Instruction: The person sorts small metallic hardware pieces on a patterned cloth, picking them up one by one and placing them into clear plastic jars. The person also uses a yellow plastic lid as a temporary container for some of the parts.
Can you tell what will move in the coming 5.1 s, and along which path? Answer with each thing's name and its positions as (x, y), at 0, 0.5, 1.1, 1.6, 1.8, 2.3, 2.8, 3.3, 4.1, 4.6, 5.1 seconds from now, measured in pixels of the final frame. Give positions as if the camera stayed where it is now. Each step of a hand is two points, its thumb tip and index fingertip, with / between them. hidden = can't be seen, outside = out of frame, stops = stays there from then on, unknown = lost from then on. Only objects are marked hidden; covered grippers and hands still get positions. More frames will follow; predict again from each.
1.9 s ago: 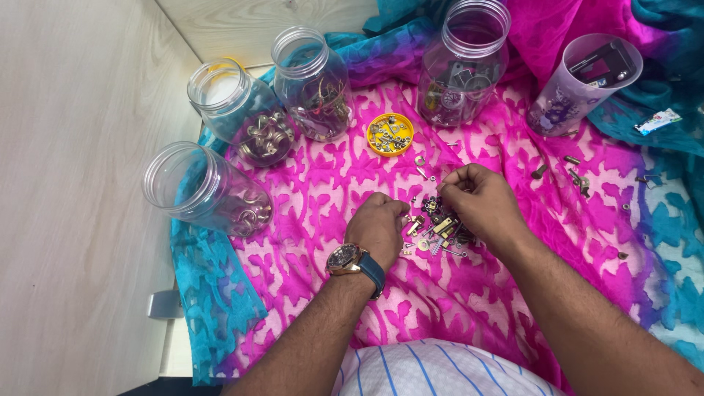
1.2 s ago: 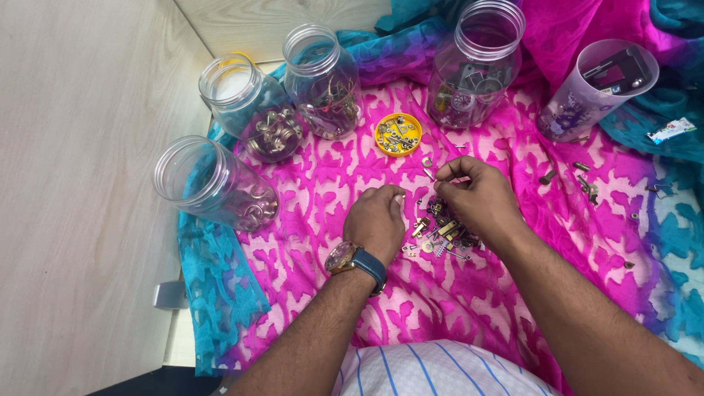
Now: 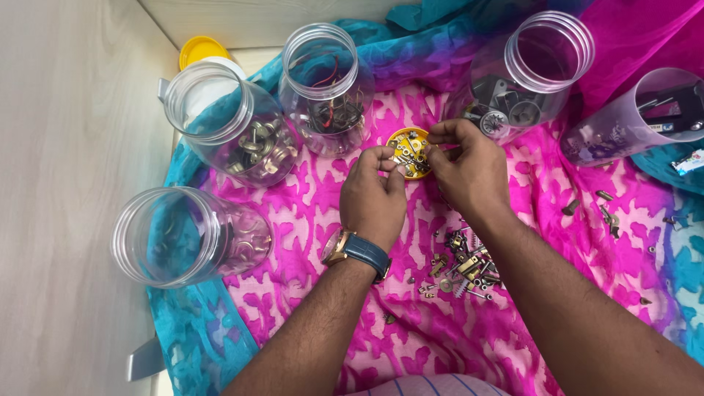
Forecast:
long thin metal screw: hidden hidden hidden hidden hidden hidden (434, 270) (439, 224) (418, 232) (418, 207) (408, 163)
left hand: (397, 172)/(388, 156) (397, 158)/(388, 149) (447, 319)/(423, 290) (424, 296)/(425, 285) (430, 296)/(427, 284) (433, 301)/(434, 293) (420, 279)/(420, 277) (401, 253)/(404, 254) (388, 247)/(391, 248) (389, 249)/(392, 245) (389, 247)/(394, 242)
right hand: (430, 150)/(435, 132) (435, 158)/(436, 148) (451, 302)/(445, 272) (453, 299)/(449, 273) (456, 293)/(464, 272) (456, 266)/(447, 254) (434, 281)/(436, 264) (436, 242)/(438, 248) (419, 242)/(425, 240) (420, 208)/(428, 208) (414, 169)/(421, 163)

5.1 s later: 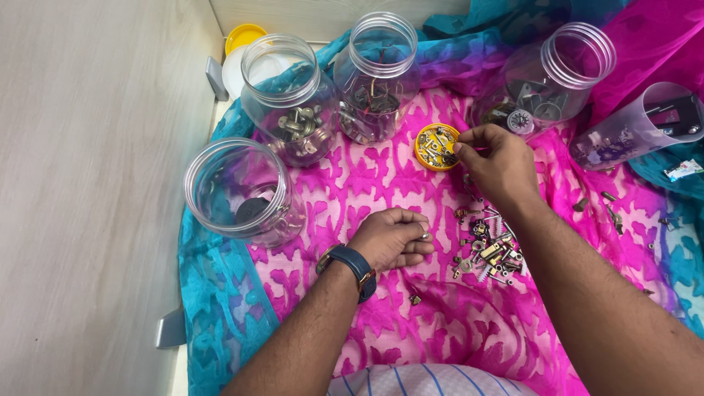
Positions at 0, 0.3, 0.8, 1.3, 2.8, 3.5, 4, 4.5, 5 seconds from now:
small shiny metal nut: (425, 235) (426, 231) (437, 185) hidden hidden hidden hidden hidden hidden
left hand: (424, 225)/(426, 222) (425, 221)/(426, 219) (433, 186)/(424, 181) (438, 160)/(426, 152) (459, 260)/(455, 257) (443, 239)/(433, 231) (451, 246)/(434, 238) (431, 235)/(435, 225) (431, 236)/(433, 224)
right hand: (458, 148)/(463, 144) (450, 159)/(454, 155) (446, 191)/(439, 182) (466, 160)/(466, 157) (465, 230)/(464, 209) (467, 228)/(469, 217) stops

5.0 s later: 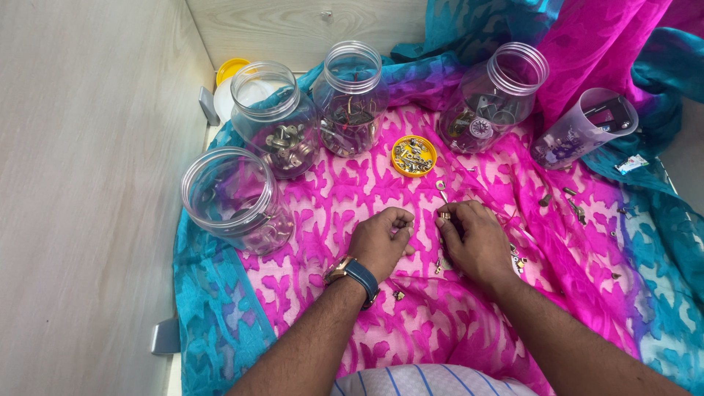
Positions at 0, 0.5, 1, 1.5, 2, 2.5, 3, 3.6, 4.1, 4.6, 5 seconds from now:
small brass fitting: (445, 216) (445, 216) (444, 215) (435, 170) (430, 155) hidden hidden hidden hidden hidden hidden
left hand: (410, 231)/(411, 221) (416, 233)/(410, 225) (423, 234)/(410, 231) (412, 230)/(410, 221) (413, 222)/(408, 223) (407, 220)/(404, 213) (405, 166)/(402, 157) (404, 186)/(400, 177) (432, 250)/(432, 235) (437, 265)/(433, 250) (404, 237)/(402, 228)
right hand: (438, 221)/(444, 214) (438, 221)/(445, 214) (437, 220)/(445, 214) (434, 176)/(436, 169) (429, 155)/(438, 155) (432, 152)/(438, 153) (452, 180)/(452, 181) (448, 186)/(448, 182) (434, 203)/(433, 187) (433, 227)/(440, 213) (329, 228)/(336, 191)

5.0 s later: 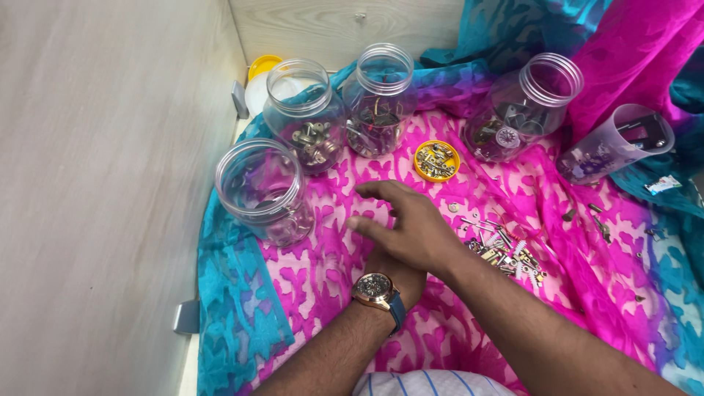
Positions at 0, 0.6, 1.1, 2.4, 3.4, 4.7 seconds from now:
wide-mouth clear plastic jar: (265, 191) (260, 192) (306, 188) (458, 175) stops
left hand: (425, 239)/(422, 231) (403, 256)/(396, 249) (403, 244)/(408, 231) (469, 265)/(465, 254) (499, 248)/(490, 246) (497, 170)/(476, 172)
right hand: (354, 225)/(362, 189) (262, 244)/(289, 155) (311, 238)/(329, 160) (492, 260)/(493, 243) (492, 250)/(509, 243) (493, 175)/(503, 159)

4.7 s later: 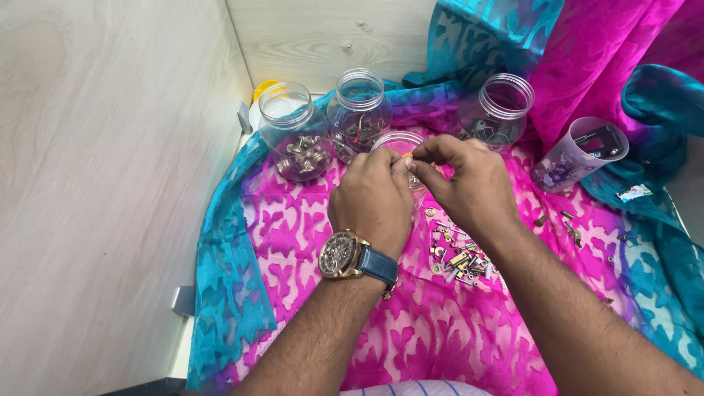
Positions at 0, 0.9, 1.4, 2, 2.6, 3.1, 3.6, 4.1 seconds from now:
left hand: (405, 159)/(394, 163) (476, 185)/(454, 183) (503, 252)/(489, 249) (486, 249)/(484, 252) (486, 254)/(476, 244) (485, 256)/(480, 252) (490, 259)/(482, 254) (515, 242)/(508, 232)
right hand: (411, 167)/(421, 154) (475, 171)/(482, 160) (517, 255)/(516, 242) (511, 252)/(512, 242) (513, 240)/(515, 232) (519, 247)/(521, 239) (530, 251)/(532, 244) (526, 234)/(526, 228)

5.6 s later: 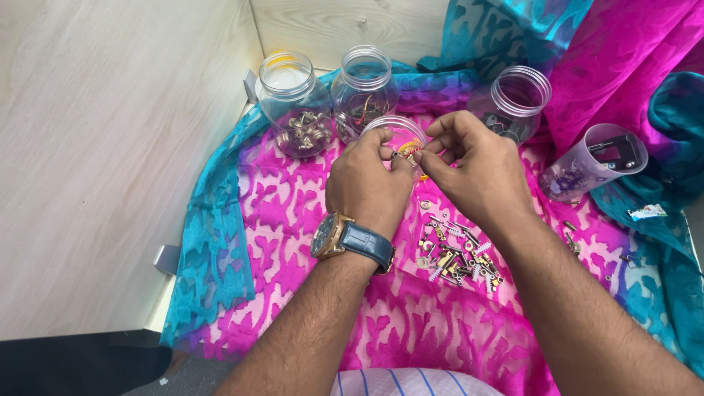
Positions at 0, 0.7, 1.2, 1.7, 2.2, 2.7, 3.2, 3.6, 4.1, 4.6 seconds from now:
left hand: (402, 160)/(387, 135) (403, 161)/(388, 137) (426, 166)/(414, 152) (491, 261)/(474, 244) (451, 264)/(454, 263) (461, 268)/(454, 264) (465, 268)/(461, 261) (464, 270)/(460, 257) (466, 267)/(461, 258) (471, 265)/(467, 245)
right hand: (421, 155)/(434, 134) (410, 153)/(421, 127) (432, 150)/(437, 131) (497, 260)/(508, 234) (492, 282)/(498, 260) (494, 275)/(498, 263) (497, 272)/(500, 264) stops

